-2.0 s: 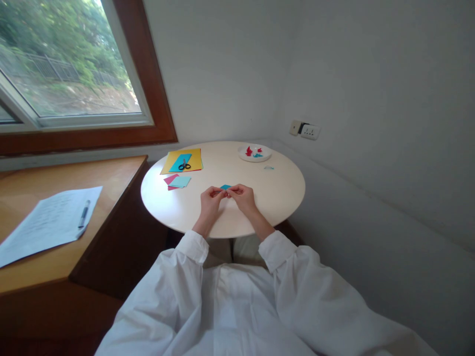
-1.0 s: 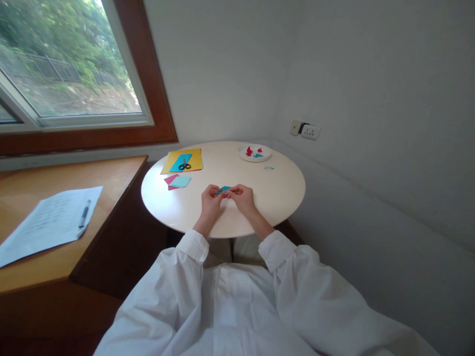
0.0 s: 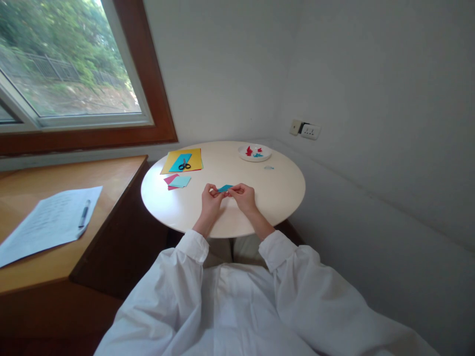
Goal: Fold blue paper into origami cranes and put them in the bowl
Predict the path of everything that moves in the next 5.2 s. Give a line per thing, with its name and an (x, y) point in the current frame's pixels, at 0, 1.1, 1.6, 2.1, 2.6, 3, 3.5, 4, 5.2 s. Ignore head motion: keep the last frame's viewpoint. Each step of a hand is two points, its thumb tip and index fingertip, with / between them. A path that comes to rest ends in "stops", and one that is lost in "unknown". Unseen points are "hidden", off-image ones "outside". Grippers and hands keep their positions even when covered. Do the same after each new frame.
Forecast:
left hand: (227, 192)/(216, 191) (226, 190)/(215, 192) (227, 190)/(215, 192) (226, 190)/(214, 192) (228, 192)/(222, 185) (228, 192)/(226, 192) (226, 190)/(224, 191) (229, 190)/(225, 191) (225, 187)/(218, 187)

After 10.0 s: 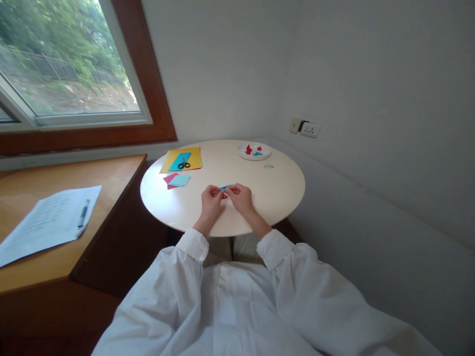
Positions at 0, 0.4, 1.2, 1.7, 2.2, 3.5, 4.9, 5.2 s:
right hand: (226, 190)/(226, 191) (226, 189)/(225, 190) (227, 189)/(226, 190) (225, 190)/(225, 190) (226, 190)/(230, 189) (227, 189)/(234, 183) (223, 191)/(224, 192) (223, 190)/(223, 192)

